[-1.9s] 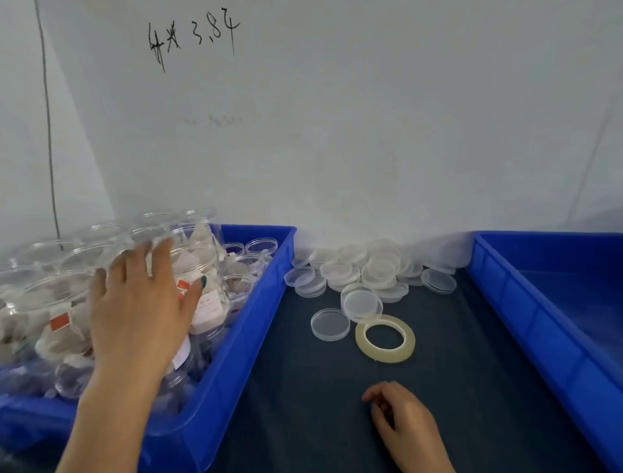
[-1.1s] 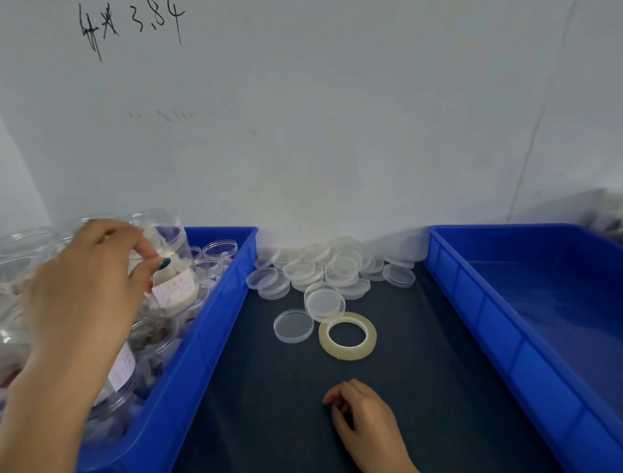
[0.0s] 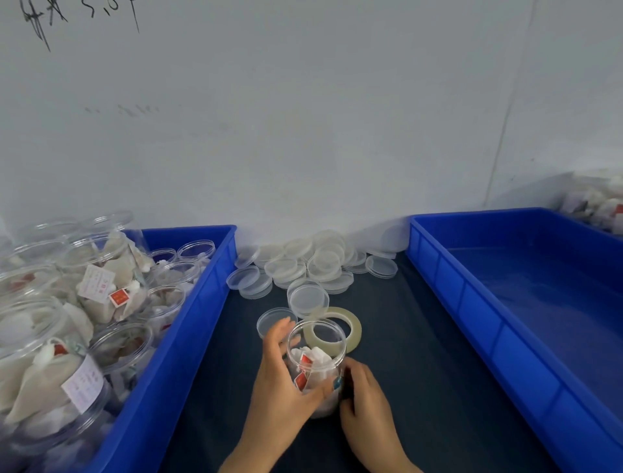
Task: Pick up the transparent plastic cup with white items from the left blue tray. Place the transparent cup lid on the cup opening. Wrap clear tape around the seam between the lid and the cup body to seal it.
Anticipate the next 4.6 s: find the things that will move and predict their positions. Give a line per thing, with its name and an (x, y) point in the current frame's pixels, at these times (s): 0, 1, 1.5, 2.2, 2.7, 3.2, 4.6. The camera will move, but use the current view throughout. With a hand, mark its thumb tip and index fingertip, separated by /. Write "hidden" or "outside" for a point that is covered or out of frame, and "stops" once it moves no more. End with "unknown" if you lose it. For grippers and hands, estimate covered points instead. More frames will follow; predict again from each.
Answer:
clear plastic cup of tea bags: (315, 371) (315, 366) (316, 366) (313, 377) (317, 369) (322, 354) (308, 358)
translucent round plastic lid: (309, 298) (304, 292) (332, 271) (307, 336) (312, 334) (349, 317) (320, 334)
left hand: (335, 385)/(299, 322) (336, 376)/(304, 326) (339, 384)/(305, 327) (336, 378)/(300, 335) (348, 395)/(305, 344) (341, 383)/(310, 342) (329, 387)/(287, 344)
right hand: (348, 400)/(329, 363) (300, 323)/(297, 285) (336, 268)/(340, 261) (280, 352)/(284, 314) (286, 354)/(286, 316) (326, 321)/(325, 301) (332, 317)/(328, 300)

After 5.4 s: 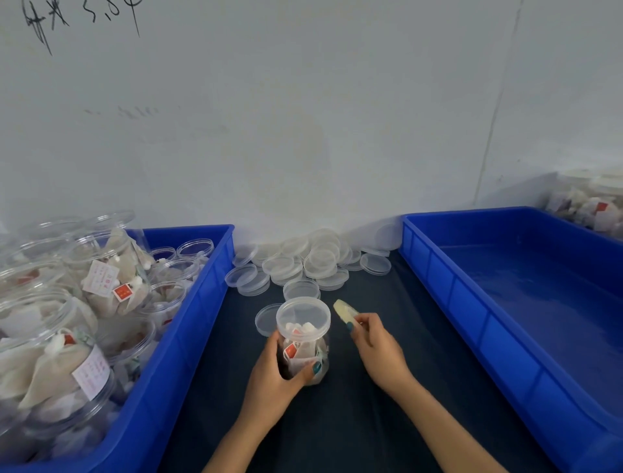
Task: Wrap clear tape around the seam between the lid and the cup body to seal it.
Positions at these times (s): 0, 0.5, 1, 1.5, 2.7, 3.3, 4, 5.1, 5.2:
roll of clear yellowish tape: (349, 316) (365, 315) (368, 335) (374, 320) (380, 321) (367, 310) (360, 308) (369, 306) (369, 306)
left hand: (318, 369)/(289, 323) (349, 326)/(348, 289) (337, 331)/(332, 327) (333, 337)/(333, 338) (304, 368)/(307, 357) (280, 347)/(281, 342) (315, 346)/(287, 301) (319, 340)/(303, 310) (313, 338)/(304, 312)
right hand: (353, 323)/(350, 322) (352, 334)/(342, 323) (340, 363)/(339, 340) (343, 344)/(340, 330) (348, 338)/(380, 352) (325, 336)/(357, 332) (328, 327)/(350, 318) (356, 316)/(372, 327) (356, 314)/(375, 330)

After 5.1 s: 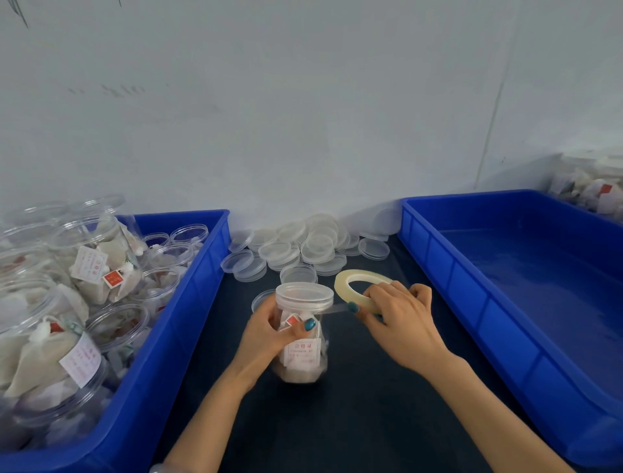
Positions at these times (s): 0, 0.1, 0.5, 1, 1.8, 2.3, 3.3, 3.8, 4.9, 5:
clear plastic cup of tea bags: (302, 339) (302, 339) (304, 346) (306, 357) (300, 342) (298, 348) (305, 352) (306, 364) (315, 367) (312, 354)
translucent round plastic lid: (305, 295) (305, 293) (311, 297) (317, 307) (302, 298) (300, 297) (316, 308) (313, 321) (316, 322) (321, 314)
roll of clear yellowish tape: (367, 291) (367, 291) (360, 293) (382, 347) (350, 312) (361, 305) (366, 322) (354, 311) (373, 287) (375, 285)
left hand: (315, 326)/(300, 296) (309, 324)/(301, 297) (307, 326)/(303, 293) (306, 327)/(321, 317) (325, 338)/(296, 293) (308, 343)/(303, 302) (312, 341)/(303, 288) (348, 345)/(324, 295) (341, 337)/(329, 305) (338, 333)/(327, 300)
right hand: (353, 301)/(370, 312) (353, 299)/(373, 315) (345, 297)/(356, 306) (335, 316)/(314, 303) (341, 315)/(325, 288) (345, 303)/(334, 279) (335, 330)/(324, 307) (339, 325)/(321, 294) (388, 279)/(370, 265) (375, 296)/(355, 282)

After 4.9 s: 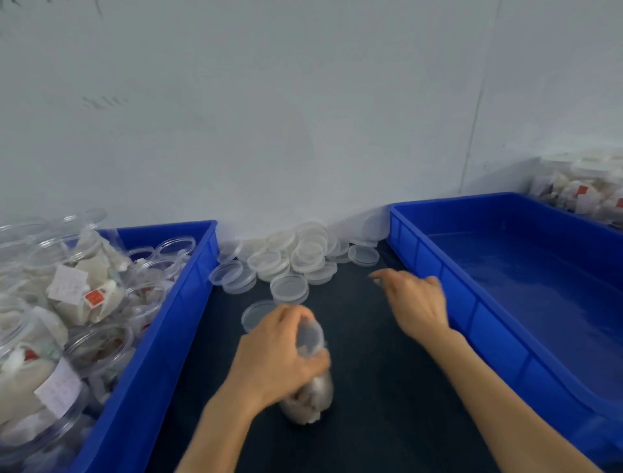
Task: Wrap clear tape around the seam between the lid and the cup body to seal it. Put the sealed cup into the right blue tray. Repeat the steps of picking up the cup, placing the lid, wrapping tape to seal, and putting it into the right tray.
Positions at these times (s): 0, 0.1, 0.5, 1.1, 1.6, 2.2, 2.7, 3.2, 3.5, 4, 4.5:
clear plastic cup of tea bags: (305, 382) (302, 369) (307, 364) (326, 357) (541, 259) (521, 313) (523, 321) stops
translucent round plastic lid: (305, 335) (310, 327) (308, 329) (327, 327) (543, 234) (519, 286) (524, 300) stops
roll of clear yellowish tape: (362, 295) (364, 292) (389, 330) (376, 339) stops
clear plastic cup of tea bags: (27, 375) (27, 375) (27, 375) (27, 375) (27, 375) (27, 375) (27, 375) outside (72, 302) (300, 336) (298, 339)
left hand: (331, 348)/(318, 315) (328, 343)/(316, 310) (331, 360)/(320, 289) (344, 353)/(310, 291) (336, 362)/(337, 336) (313, 393)/(320, 376) (113, 334)/(106, 296) (60, 345)/(41, 331) (163, 314)/(162, 304) (274, 312)/(265, 293) (281, 335)/(246, 282)
right hand: (376, 286)/(358, 273) (364, 304)/(344, 291) (369, 357)/(354, 320) (306, 372)/(327, 293) (497, 268)/(574, 232) (497, 302)/(554, 296) (274, 346)/(247, 322) (54, 424)/(67, 321) (112, 354)/(128, 288) (289, 374)/(308, 311) (290, 373)/(308, 312)

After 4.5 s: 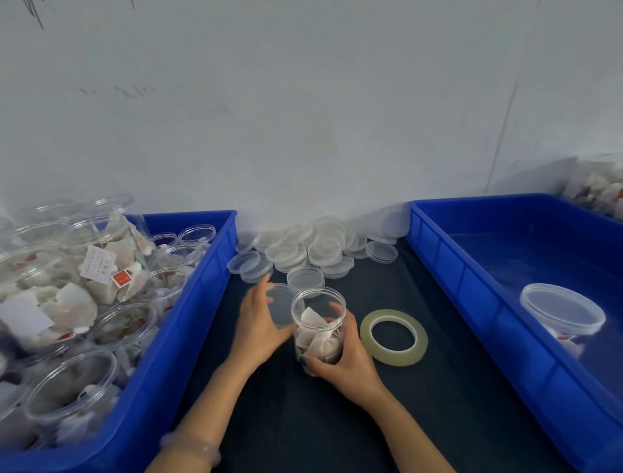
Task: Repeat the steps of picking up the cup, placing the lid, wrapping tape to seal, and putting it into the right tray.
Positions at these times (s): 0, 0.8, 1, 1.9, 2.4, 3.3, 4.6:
roll of clear yellowish tape: (393, 336) (393, 336) (393, 336) (393, 336) (392, 335) (374, 321) (376, 299)
clear plastic cup of tea bags: (318, 330) (323, 343) (330, 339) (311, 350) (310, 341) hidden (304, 333)
translucent round plastic lid: (278, 304) (321, 303) (320, 297) (300, 300) (309, 305) (302, 301) (302, 301)
left hand: (298, 326)/(266, 272) (348, 314)/(330, 282) (348, 302)/(325, 282) (326, 317)/(325, 286) (339, 322)/(330, 289) (347, 311)/(343, 310) (259, 327)/(257, 324)
right hand: (306, 364)/(327, 305) (305, 360)/(323, 314) (309, 355)/(327, 310) (329, 340)/(326, 325) (378, 355)/(375, 338) (358, 349)/(360, 335) (345, 311)/(372, 323)

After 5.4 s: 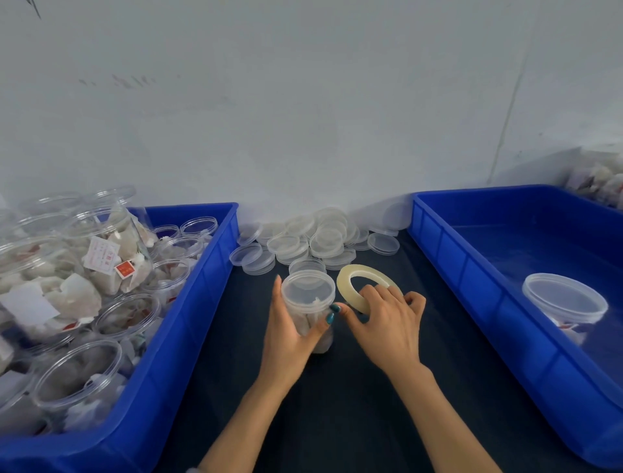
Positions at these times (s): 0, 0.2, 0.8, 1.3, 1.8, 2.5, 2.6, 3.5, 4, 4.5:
roll of clear yellowish tape: (370, 290) (370, 290) (369, 291) hidden hidden (370, 309) (371, 306) (364, 304) (373, 292) (374, 284)
clear plastic cup of tea bags: (311, 318) (309, 317) (317, 333) (305, 339) (309, 336) (310, 335) (312, 339) (319, 346) (322, 346) (320, 341)
translucent round plastic lid: (308, 290) (309, 288) (319, 289) (312, 292) (324, 294) (319, 293) (320, 295) (324, 304) (328, 303) (326, 298)
left hand: (335, 319)/(285, 275) (327, 313)/(295, 269) (323, 307)/(312, 279) (299, 296)/(314, 298) (305, 296)/(312, 280) (335, 328)/(313, 282) (333, 329)/(317, 287) (357, 336)/(329, 277) (348, 316)/(332, 277) (348, 314)/(333, 276)
right hand: (338, 298)/(362, 312) (349, 300)/(358, 308) (353, 293)/(367, 301) (346, 300)/(347, 306) (347, 311)/(332, 293) (359, 307)/(349, 284) (359, 307)/(347, 282) (349, 318)/(335, 280) (367, 305)/(341, 280) (369, 293)/(343, 278)

